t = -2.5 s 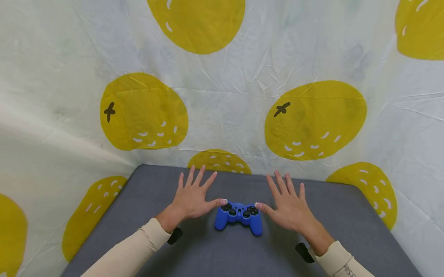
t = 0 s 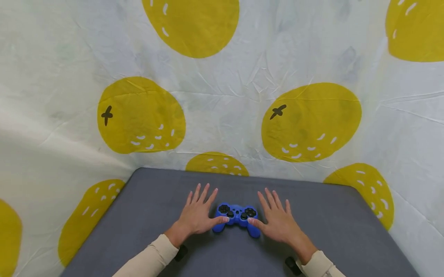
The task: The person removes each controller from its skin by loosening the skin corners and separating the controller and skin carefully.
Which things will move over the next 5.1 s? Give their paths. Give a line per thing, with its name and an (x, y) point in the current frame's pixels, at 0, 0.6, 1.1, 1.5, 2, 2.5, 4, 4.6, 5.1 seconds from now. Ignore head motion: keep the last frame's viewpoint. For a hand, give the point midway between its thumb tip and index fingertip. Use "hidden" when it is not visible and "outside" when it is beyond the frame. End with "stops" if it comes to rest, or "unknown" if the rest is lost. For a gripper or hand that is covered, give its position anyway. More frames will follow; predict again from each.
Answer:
game controller in blue silicone skin: (237, 215) (237, 215) (237, 215) (237, 215) (236, 217) (237, 217) (238, 207) (239, 204) (239, 203)
right hand: (259, 206) (257, 210) (257, 210) (259, 211) (259, 216) (257, 218) (258, 209) (260, 206) (260, 204)

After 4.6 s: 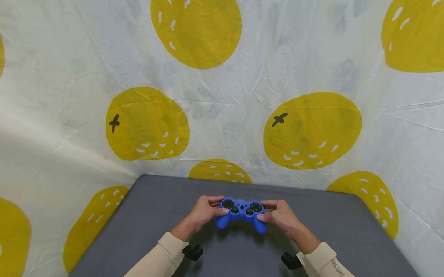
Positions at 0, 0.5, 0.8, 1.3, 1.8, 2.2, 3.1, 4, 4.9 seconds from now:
game controller in blue silicone skin: (241, 210) (241, 209) (241, 208) (242, 206) (242, 204) (242, 203) (244, 203) (244, 199) (245, 198)
left hand: (231, 205) (230, 204) (231, 203) (231, 201) (232, 199) (232, 199) (234, 198) (234, 195) (234, 194)
right hand: (262, 212) (262, 210) (262, 210) (263, 208) (263, 206) (263, 206) (265, 205) (267, 203) (268, 200)

